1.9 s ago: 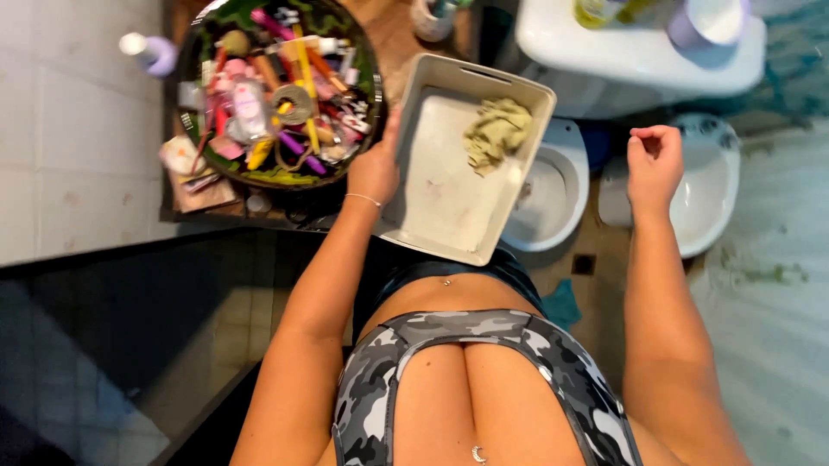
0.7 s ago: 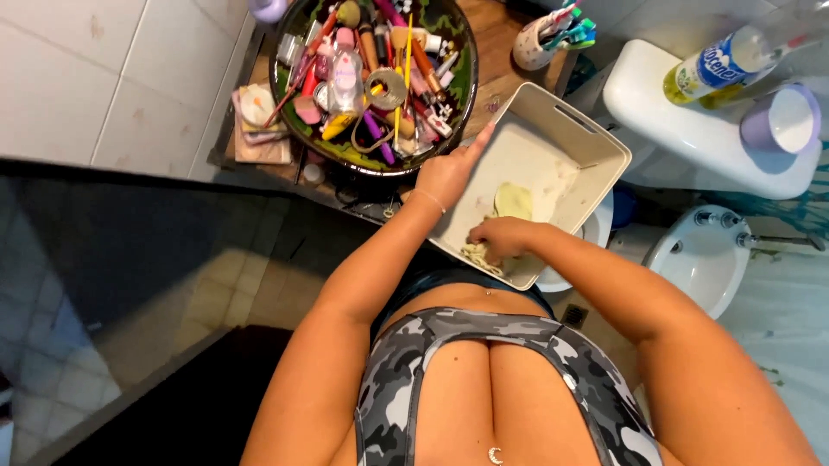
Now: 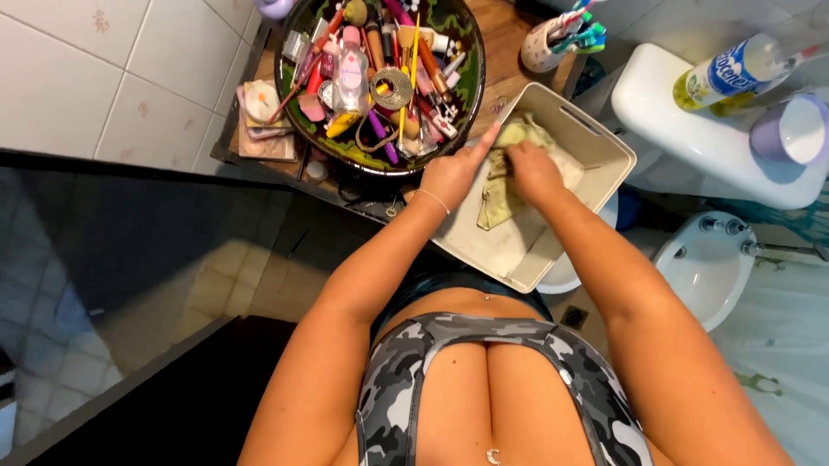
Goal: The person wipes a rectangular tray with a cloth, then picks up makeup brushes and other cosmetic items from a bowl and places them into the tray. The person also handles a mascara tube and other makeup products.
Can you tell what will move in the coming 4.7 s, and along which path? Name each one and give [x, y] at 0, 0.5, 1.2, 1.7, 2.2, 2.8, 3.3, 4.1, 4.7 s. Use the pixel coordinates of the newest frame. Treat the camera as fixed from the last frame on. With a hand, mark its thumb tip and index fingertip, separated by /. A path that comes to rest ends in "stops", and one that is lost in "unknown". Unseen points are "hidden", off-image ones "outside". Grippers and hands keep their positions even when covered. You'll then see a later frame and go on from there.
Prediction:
pale yellow cleaning cloth: [509, 168] [492, 216] [504, 157] [516, 232] [488, 183] [463, 240] [491, 251] [553, 172] [537, 204]
right hand: [506, 178]/[507, 152] [499, 217]/[497, 214] [512, 154]/[516, 150] [525, 224]/[511, 215] [486, 180]/[486, 156] [476, 248]/[466, 242] [512, 253]/[506, 249] [576, 168]/[579, 172] [550, 217]/[553, 216]

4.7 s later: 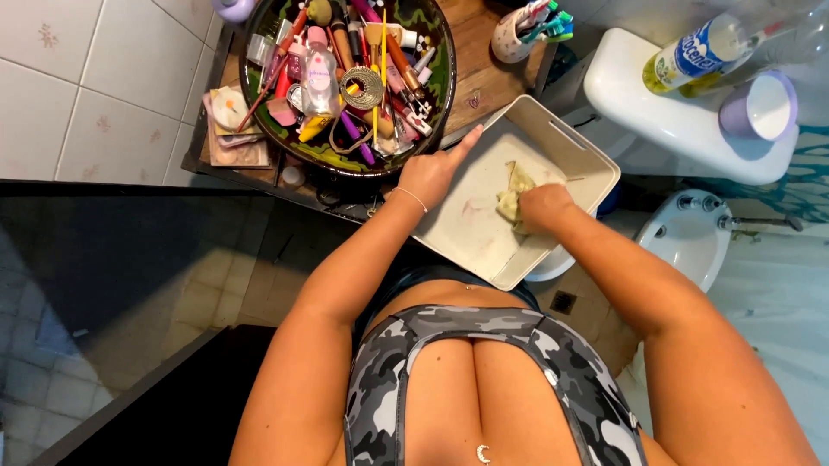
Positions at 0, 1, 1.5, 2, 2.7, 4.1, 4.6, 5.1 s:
pale yellow cleaning cloth: [516, 199] [529, 150] [515, 188] [471, 244] [428, 241] [503, 101] [486, 110] [485, 127]
right hand: [528, 212]/[532, 211] [551, 160]/[556, 151] [533, 180]/[535, 181] [488, 242]/[488, 237] [427, 229]/[430, 224] [503, 119]/[520, 86] [495, 118]/[503, 99] [475, 132]/[485, 112]

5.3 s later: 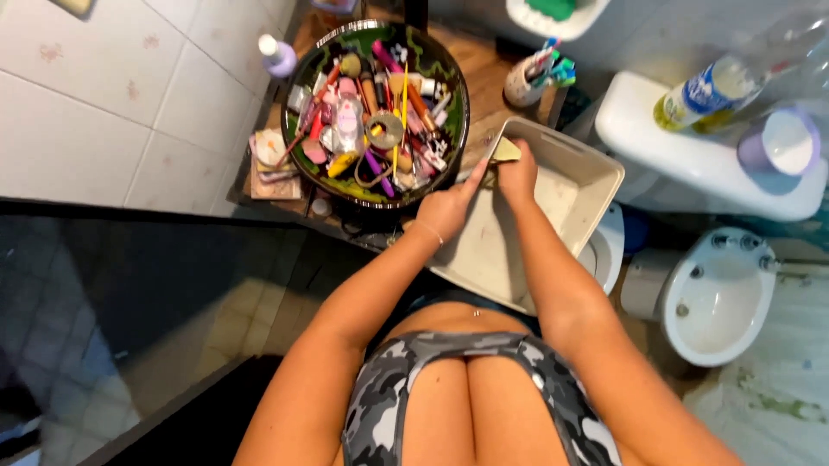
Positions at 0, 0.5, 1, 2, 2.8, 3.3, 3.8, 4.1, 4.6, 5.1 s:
pale yellow cleaning cloth: [504, 154] [496, 165] [549, 197] [548, 196] [534, 186] [529, 225] [505, 151] [472, 211] [452, 262] [458, 257]
left hand: [460, 200]/[483, 161] [456, 203]/[480, 163] [456, 203]/[484, 165] [463, 202]/[489, 166] [462, 203]/[489, 168] [465, 204]/[487, 167] [477, 193]/[487, 164] [469, 198]/[478, 170] stops
right hand: [498, 150]/[507, 142] [505, 157]/[503, 152] [566, 187]/[568, 186] [566, 195]/[562, 189] [551, 182]/[549, 175] [539, 222]/[538, 216] [502, 161]/[510, 133] [461, 221]/[460, 197] [456, 262]/[443, 243] [463, 261]/[443, 237]

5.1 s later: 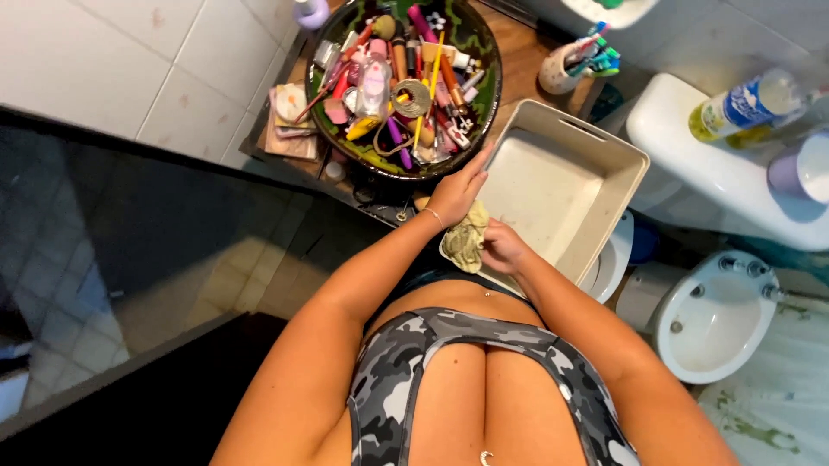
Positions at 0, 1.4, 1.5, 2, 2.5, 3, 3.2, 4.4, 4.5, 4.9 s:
pale yellow cleaning cloth: [466, 238] [570, 230] [537, 267] [611, 205] [539, 277] [564, 262] [540, 295] [492, 203] [486, 211] [524, 282]
left hand: [486, 172]/[494, 143] [471, 187]/[505, 152] [472, 187]/[505, 152] [471, 191]/[505, 157] [471, 193]/[504, 157] [474, 195]/[508, 159] [472, 193]/[505, 157] [481, 189]/[503, 155] stops
right hand: [471, 243]/[454, 216] [570, 234]/[566, 233] [545, 274]/[538, 271] [622, 198]/[626, 200] [553, 268]/[546, 266] [566, 273]/[570, 254] [545, 289]/[536, 291] [499, 187]/[496, 187] [488, 201]/[488, 198] [528, 283]/[524, 284]

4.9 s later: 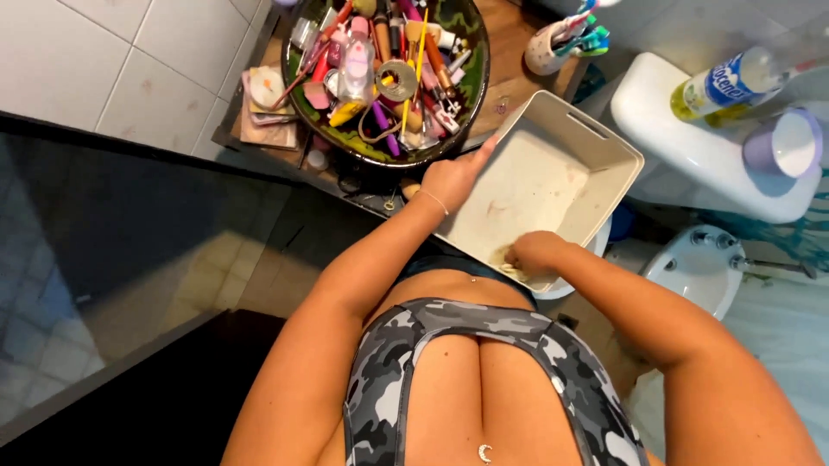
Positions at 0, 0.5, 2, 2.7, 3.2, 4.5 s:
beige rectangular plastic tray: [535, 189] [537, 186] [534, 187] [535, 189] [628, 166] [820, 209]
pale yellow cleaning cloth: [516, 268] [454, 228] [521, 141] [474, 245] [566, 166] [586, 327]
left hand: [470, 170]/[492, 138] [469, 169]/[495, 134] [465, 168]/[488, 133] [460, 173]/[483, 134] [497, 150]/[543, 117] [686, 129]/[747, 118]
right hand: [519, 268]/[515, 270] [449, 212]/[451, 213] [520, 163]/[528, 137] [486, 261]/[478, 248] [589, 188]/[573, 157] [590, 318]/[575, 310]

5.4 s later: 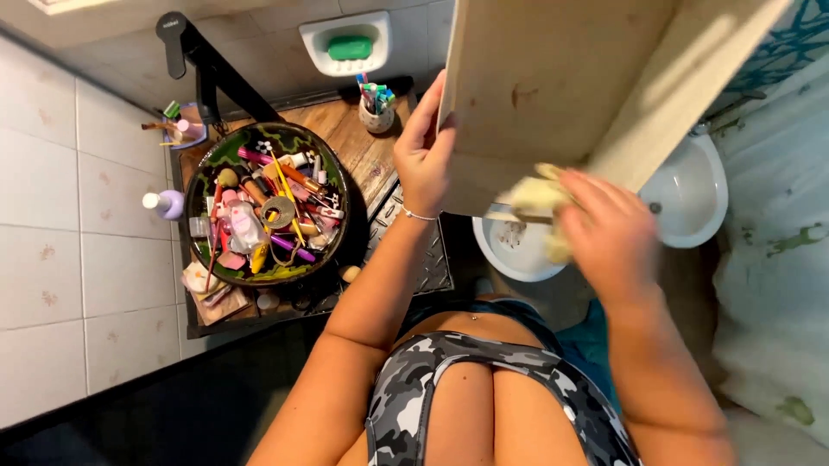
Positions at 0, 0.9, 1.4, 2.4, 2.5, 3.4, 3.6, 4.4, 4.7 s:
beige rectangular plastic tray: [583, 84] [541, 95] [548, 110] [452, 114] [457, 152] [412, 230] [405, 223] stops
pale yellow cleaning cloth: [544, 207] [581, 259] [543, 254] [489, 274] [489, 274] [493, 274] [487, 268] [522, 241] [549, 202]
left hand: [452, 118]/[440, 80] [413, 155]/[378, 117] [414, 159]/[376, 116] [357, 181]/[316, 143] [366, 205]/[333, 169] [370, 245]/[353, 224] [359, 232]/[339, 214] [526, 259]/[532, 242] [442, 247]/[445, 224]
right hand: [577, 204]/[563, 179] [527, 196]/[512, 189] [444, 203]/[453, 211] [528, 262]/[524, 257] [540, 232]/[544, 232] [467, 243]/[467, 243] [463, 234]/[464, 234] [517, 288]/[534, 223] [557, 203]/[562, 175]

